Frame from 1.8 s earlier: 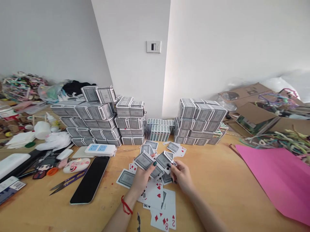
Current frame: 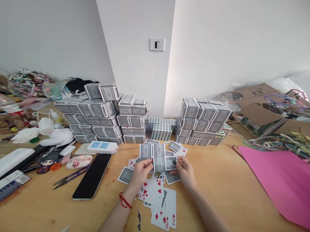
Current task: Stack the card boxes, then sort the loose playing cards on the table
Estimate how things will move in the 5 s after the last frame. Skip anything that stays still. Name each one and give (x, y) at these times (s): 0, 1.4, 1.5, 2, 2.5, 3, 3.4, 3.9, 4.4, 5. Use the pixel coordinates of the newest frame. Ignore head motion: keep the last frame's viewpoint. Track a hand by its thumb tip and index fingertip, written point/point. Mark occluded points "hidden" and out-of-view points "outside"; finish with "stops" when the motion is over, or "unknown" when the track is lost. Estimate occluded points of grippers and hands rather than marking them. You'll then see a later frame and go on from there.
L-shaped piece of taped playing cards: (155, 157) (157, 158) (157, 158) (158, 159) (157, 165) (162, 180) (161, 179) (162, 182) (161, 182) (158, 184)
black-suit playing card: (170, 163) (170, 166) (171, 166) (171, 166) (171, 160) (168, 159) (169, 159) (168, 161) (168, 161) (164, 164)
left hand: (156, 164)/(158, 159) (158, 164)/(159, 166) (157, 164)/(158, 167) (158, 164)/(157, 167) (156, 167)/(159, 164) (157, 170)/(162, 165) (159, 165)/(160, 168) (160, 167)/(155, 173) stops
right hand: (174, 161)/(175, 163) (171, 164)/(174, 167) (171, 164)/(173, 166) (171, 164)/(173, 167) (176, 159)/(173, 158) (172, 163)/(168, 163) (172, 163)/(169, 162) (172, 162)/(167, 166) (170, 164)/(166, 169) (166, 171)/(163, 162)

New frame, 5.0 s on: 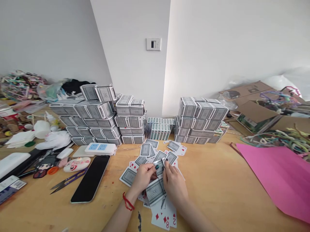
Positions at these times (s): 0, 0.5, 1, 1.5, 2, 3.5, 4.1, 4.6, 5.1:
L-shaped piece of taped playing cards: (157, 184) (160, 180) (161, 185) (161, 185) (162, 184) (163, 176) (165, 177) stops
left hand: (159, 166)/(155, 174) (158, 166)/(154, 173) (161, 170)/(157, 176) (160, 168)/(156, 175) (160, 168)/(155, 175) (152, 163)/(152, 156) (154, 163)/(154, 163) (155, 163)/(157, 160) (155, 165)/(158, 163)
right hand: (166, 171)/(162, 161) (171, 160)/(169, 167) (168, 163)/(163, 166) (168, 163)/(166, 170) (167, 165)/(163, 171) (169, 163)/(168, 165) (168, 164)/(168, 163) stops

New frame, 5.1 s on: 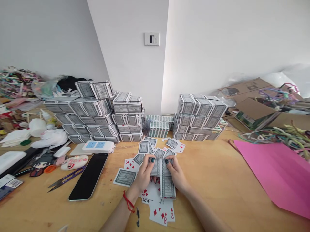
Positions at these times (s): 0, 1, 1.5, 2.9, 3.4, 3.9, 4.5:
L-shaped piece of taped playing cards: (165, 175) (151, 157) (149, 154) (148, 149) (150, 150) (151, 150) (153, 152)
red diamonds playing card: hidden (167, 173) (162, 168) (156, 164) stops
left hand: (154, 163)/(156, 161) (139, 157)/(137, 156) (139, 157)/(137, 154) (136, 154)/(138, 149) (139, 155)/(139, 149) (140, 155)/(138, 150) (146, 157)/(144, 148)
right hand: (168, 161)/(168, 161) (167, 163)/(165, 160) (160, 171)/(159, 161) (159, 166)/(158, 167) (159, 168)/(158, 170) stops

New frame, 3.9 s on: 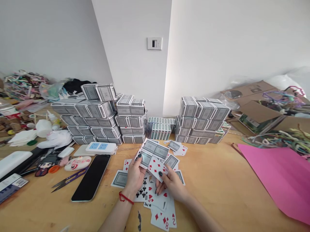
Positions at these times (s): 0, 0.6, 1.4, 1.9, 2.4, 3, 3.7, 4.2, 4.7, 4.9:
L-shaped piece of taped playing cards: (153, 152) (156, 154) (162, 158) (162, 157) (163, 157) (163, 158) (163, 157) (164, 157) (168, 159) (163, 171)
red diamonds playing card: (158, 168) (159, 169) (162, 171) (163, 169) (163, 170) (164, 170) (164, 169) (164, 170) (165, 167) (166, 167)
left hand: (142, 157)/(140, 151) (148, 159)/(146, 150) (154, 162)/(150, 151) (153, 162)/(149, 151) (154, 162)/(149, 151) (156, 164)/(152, 153) stops
right hand: (160, 171)/(160, 172) (160, 171)/(161, 174) (160, 170)/(161, 184) (160, 169)/(162, 179) (161, 169)/(163, 181) (160, 170)/(162, 183) (162, 168)/(163, 180) (163, 169)/(165, 180) (167, 166)/(163, 174) (168, 167)/(164, 161)

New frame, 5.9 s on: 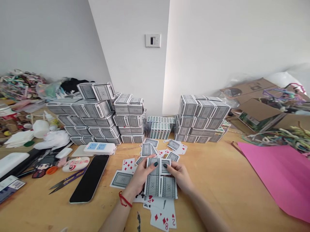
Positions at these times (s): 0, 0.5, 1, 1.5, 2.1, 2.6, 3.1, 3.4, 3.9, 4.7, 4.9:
L-shaped piece of taped playing cards: (158, 182) (155, 176) (155, 176) (156, 179) (158, 181) (159, 183) (159, 184) (159, 184) (157, 165) (156, 153) (162, 157)
red diamonds playing card: (166, 167) (169, 160) (165, 162) (165, 165) (165, 167) (165, 169) (165, 169) (165, 167) (164, 166) (162, 164) (165, 168)
left hand: (155, 163)/(155, 155) (149, 160)/(149, 154) (148, 159)/(150, 154) (151, 161)/(153, 155) (153, 162)/(155, 154) (154, 163)/(155, 155) (154, 164)/(157, 156) (154, 163)/(157, 158) (144, 158)/(153, 159) (151, 162)/(151, 155) (155, 164)/(155, 157)
right hand: (167, 166)/(164, 170) (174, 159)/(171, 163) (171, 161)/(171, 168) (168, 164)/(168, 171) (165, 166)/(168, 174) (164, 167)/(166, 175) (164, 167)/(166, 175) (164, 169)/(162, 171) (169, 171)/(163, 169) (166, 165)/(166, 173) (164, 165)/(169, 177)

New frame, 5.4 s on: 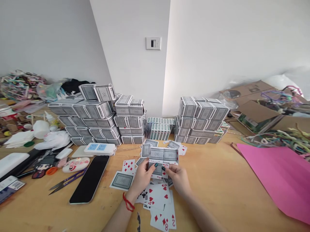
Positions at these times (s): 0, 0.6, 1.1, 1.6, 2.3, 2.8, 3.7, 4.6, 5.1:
L-shaped piece of taped playing cards: (162, 159) (166, 162) (156, 155) (152, 153) (162, 159) (159, 161) (158, 154) (165, 176) (164, 178)
red diamonds playing card: (165, 171) (164, 167) (163, 163) hidden hidden hidden hidden hidden hidden
left hand: (155, 164)/(157, 157) (161, 171)/(163, 169) (155, 165)/(153, 157) (155, 164)/(154, 159) (160, 168)/(160, 163) (160, 171)/(159, 167) (151, 161)/(148, 154) (153, 166)/(154, 162) (153, 167)/(153, 163)
right hand: (164, 167)/(164, 173) (167, 167)/(164, 171) (165, 170)/(163, 165) (157, 180)/(155, 165) (161, 171)/(163, 178) (160, 176)/(162, 188) (168, 166)/(165, 167) (169, 164)/(164, 160) (167, 167)/(164, 164)

